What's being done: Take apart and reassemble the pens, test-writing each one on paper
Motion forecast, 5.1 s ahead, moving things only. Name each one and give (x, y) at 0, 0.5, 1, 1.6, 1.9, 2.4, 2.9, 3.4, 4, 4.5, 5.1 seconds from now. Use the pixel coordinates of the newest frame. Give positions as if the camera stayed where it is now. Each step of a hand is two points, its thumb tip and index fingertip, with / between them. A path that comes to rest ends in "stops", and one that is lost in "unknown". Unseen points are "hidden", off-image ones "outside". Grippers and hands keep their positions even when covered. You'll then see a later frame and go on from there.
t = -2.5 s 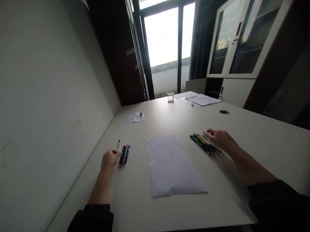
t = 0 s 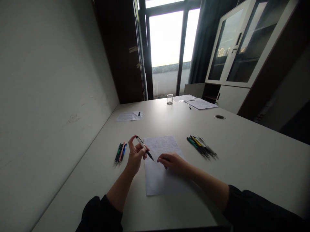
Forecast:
left hand: (146, 148)/(136, 136) (146, 148)/(136, 136) (146, 149)/(137, 136) (145, 148)/(136, 136) (145, 148)/(137, 136) (144, 148)/(136, 136) (144, 147)/(135, 136) (147, 148)/(137, 137) (151, 151)/(149, 150) stops
right hand: (159, 161)/(158, 164) (163, 152)/(161, 155) (170, 144)/(167, 145) (173, 140)/(171, 138) (172, 141)/(171, 138) (172, 142)/(170, 139) (171, 142)/(169, 139) (160, 155)/(159, 157) (162, 153)/(161, 160) (162, 153)/(162, 158) (162, 153)/(162, 157)

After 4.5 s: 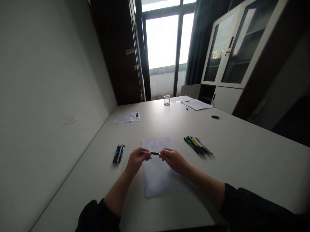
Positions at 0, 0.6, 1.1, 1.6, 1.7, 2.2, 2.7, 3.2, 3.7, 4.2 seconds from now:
left hand: (151, 154)/(149, 152) (150, 153)/(149, 152) (150, 153)/(150, 152) (150, 153)/(148, 151) (150, 153)/(147, 151) (152, 159)/(154, 155) (152, 158)/(156, 156) stops

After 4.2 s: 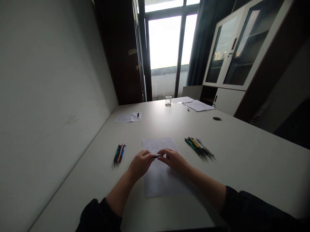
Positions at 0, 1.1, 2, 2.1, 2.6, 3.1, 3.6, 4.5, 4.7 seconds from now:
white pen with black grip: (152, 156) (149, 152) (141, 148) (140, 149) (147, 154) (148, 155) (147, 153) (143, 150) (143, 151)
small pen tip cone: (159, 155) (160, 154) (150, 163) stops
small pen spring: hidden hidden hidden hidden hidden hidden (155, 150) (154, 157) (154, 160)
left hand: (154, 159)/(158, 156) (147, 155)/(153, 149) (139, 151)/(143, 147) (139, 151)/(143, 147) (147, 156)/(149, 155) (148, 157)/(151, 155) (146, 155)/(153, 150) (142, 153)/(148, 148) (142, 153)/(148, 148)
right hand: (159, 158)/(158, 156) (161, 156)/(159, 156) (155, 162)/(148, 163) (155, 162)/(148, 162) (154, 153)/(153, 151) (155, 153)/(155, 154) (157, 149)/(157, 151) (156, 156)/(155, 158) (155, 158)/(154, 160)

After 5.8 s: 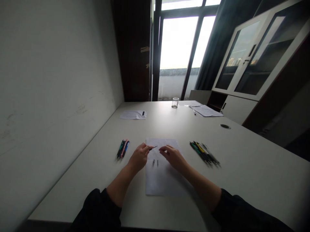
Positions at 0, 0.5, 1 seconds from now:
thin ink refill: (155, 147) (157, 151) (162, 147)
right hand: (161, 152)/(159, 151) (161, 150)/(160, 152) (170, 144)/(170, 146)

